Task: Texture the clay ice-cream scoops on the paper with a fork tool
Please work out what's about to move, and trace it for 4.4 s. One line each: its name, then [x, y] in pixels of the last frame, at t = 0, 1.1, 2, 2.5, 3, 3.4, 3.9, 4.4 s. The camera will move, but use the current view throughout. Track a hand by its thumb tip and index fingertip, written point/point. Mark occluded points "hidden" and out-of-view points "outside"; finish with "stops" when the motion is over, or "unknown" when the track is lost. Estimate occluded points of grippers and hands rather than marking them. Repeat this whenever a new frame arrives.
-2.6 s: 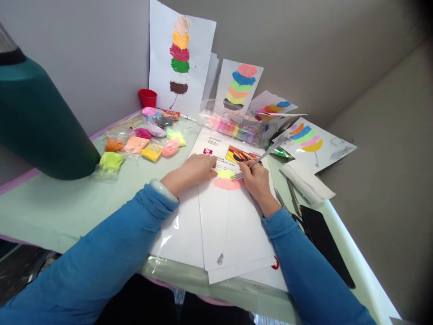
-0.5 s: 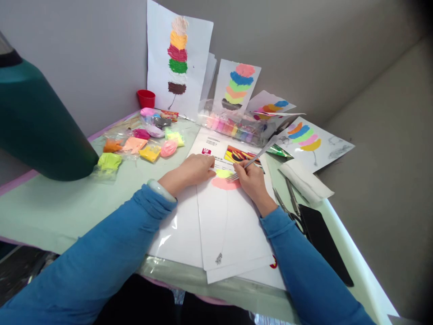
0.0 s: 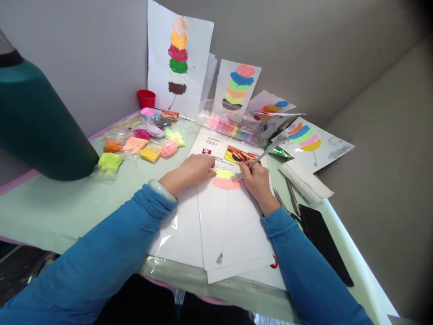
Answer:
metal fork: [259, 158] [253, 159] [252, 160] [251, 161] [254, 160] [255, 159] [256, 159] [251, 160]
right hand: [242, 163]/[242, 170] [236, 164]/[237, 171] [236, 165]/[236, 170] [233, 166]/[233, 170] [237, 166]/[236, 169] [238, 165]/[237, 169] [239, 163]/[238, 169] [234, 166]/[234, 171]

